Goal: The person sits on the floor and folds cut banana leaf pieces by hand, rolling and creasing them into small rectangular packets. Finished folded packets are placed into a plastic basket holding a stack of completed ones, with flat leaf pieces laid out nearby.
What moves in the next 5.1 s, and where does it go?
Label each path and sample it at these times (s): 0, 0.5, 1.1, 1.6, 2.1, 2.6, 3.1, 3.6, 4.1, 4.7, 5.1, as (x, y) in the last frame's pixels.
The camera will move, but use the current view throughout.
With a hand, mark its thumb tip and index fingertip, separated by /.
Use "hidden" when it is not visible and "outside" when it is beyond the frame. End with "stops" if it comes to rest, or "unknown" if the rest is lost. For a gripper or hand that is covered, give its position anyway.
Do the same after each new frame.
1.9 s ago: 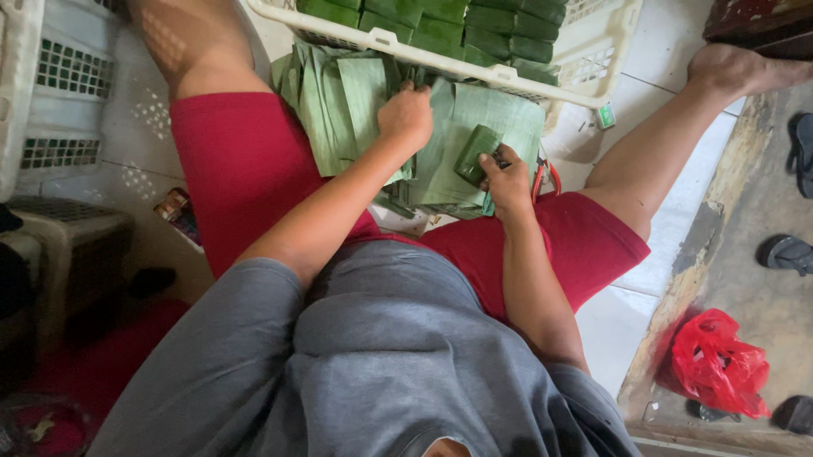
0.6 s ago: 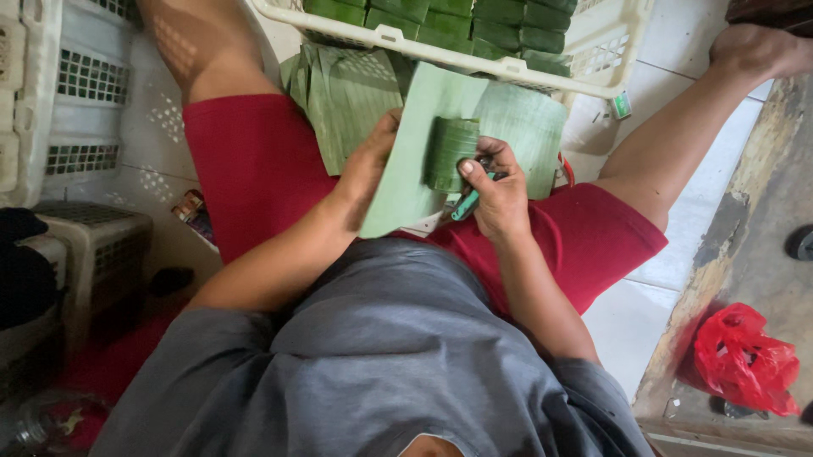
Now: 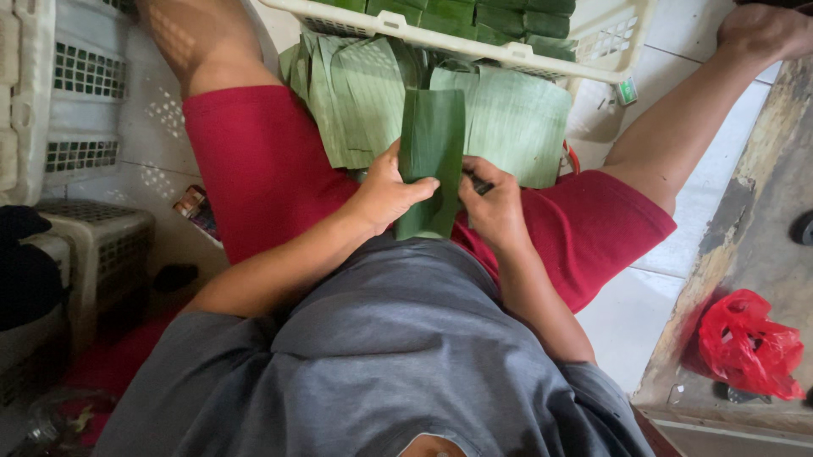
banana leaf wrapper: (431, 163) (425, 163) (443, 157) (442, 189) (430, 198) (426, 210) (433, 214) (435, 211) (399, 218) (388, 235) (389, 228)
small teal stapler: (478, 185) (463, 195) (473, 195) (479, 207) (471, 203) (467, 186) (481, 193) (484, 199) (465, 208) (442, 219) (453, 202)
left hand: (436, 185)/(436, 144) (436, 183)/(425, 124) (433, 173)/(433, 129) (440, 193)/(440, 164) (433, 143)/(440, 139) (432, 160)/(437, 151) (446, 159)/(449, 156) (447, 151)/(453, 169) (428, 166)/(431, 180) (431, 197)/(427, 196) (427, 181)/(428, 193)
right hand: (458, 171)/(455, 157) (439, 194)/(450, 151) (446, 185)/(462, 154) (459, 169)/(459, 151) (456, 143)/(452, 146) (441, 177)/(448, 163) (459, 180)/(458, 171) (470, 163)/(470, 162) (443, 210)/(451, 180) (422, 230)/(443, 205) (444, 214)/(450, 179)

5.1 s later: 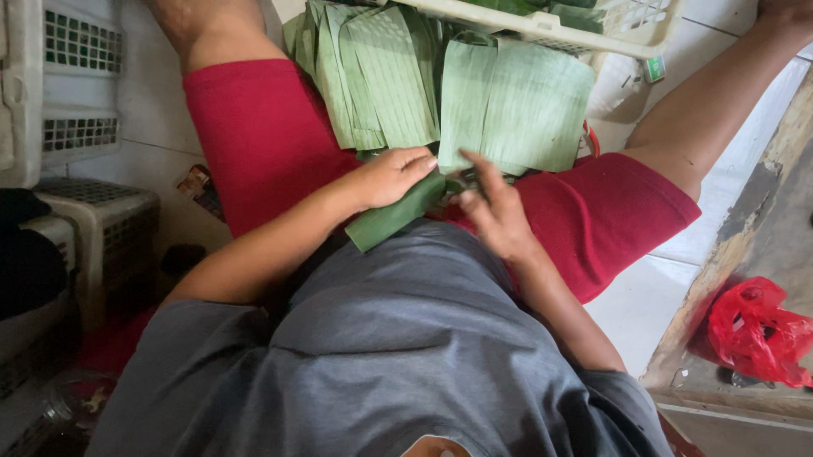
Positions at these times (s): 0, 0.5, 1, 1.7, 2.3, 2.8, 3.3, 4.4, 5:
banana leaf wrapper: (398, 211) (445, 140) (447, 192) (434, 214) (433, 210) (434, 216) (431, 197) (403, 225) (415, 205)
small teal stapler: (465, 185) (502, 186) (493, 202) (482, 204) (480, 196) (480, 195) (476, 196) (442, 209) (477, 177)
left hand: (437, 162)/(438, 175) (406, 126)/(446, 101) (448, 199)/(455, 147) (432, 182)/(437, 176) (435, 184)/(426, 157) (442, 188)/(435, 175) (429, 155)/(443, 169) (435, 190)/(430, 189) (430, 156)/(438, 171)
right hand: (455, 198)/(462, 162) (482, 179)/(497, 143) (479, 180)/(479, 164) (461, 176)/(460, 170) (453, 184)/(457, 178) (454, 185)/(459, 177) (464, 171)/(464, 174) (426, 218)/(446, 196) (448, 181)/(469, 135)

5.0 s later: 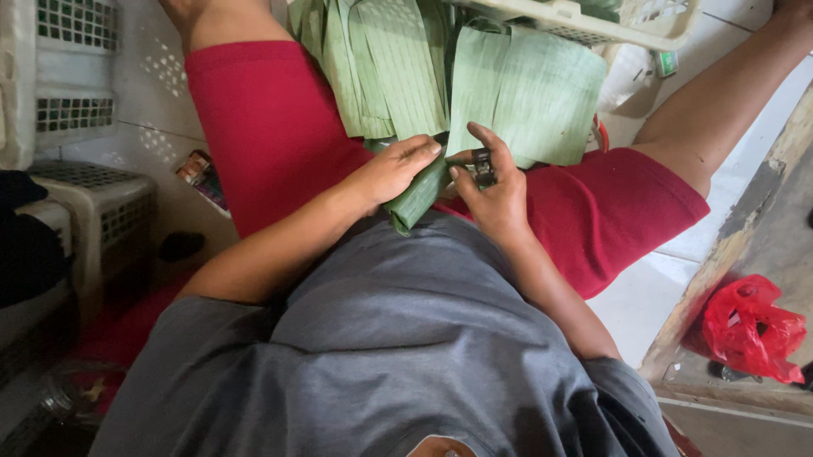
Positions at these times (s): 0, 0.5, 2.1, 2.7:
banana leaf wrapper: (419, 196) (215, 60) hidden hidden
small teal stapler: (483, 169) (462, 132) (402, 116) (446, 115)
left hand: (436, 146)/(443, 162) (202, 18)/(250, 11) unknown
right hand: (454, 172)/(476, 126) (448, 121)/(449, 107) (382, 99)/(393, 85) (416, 89)/(420, 92)

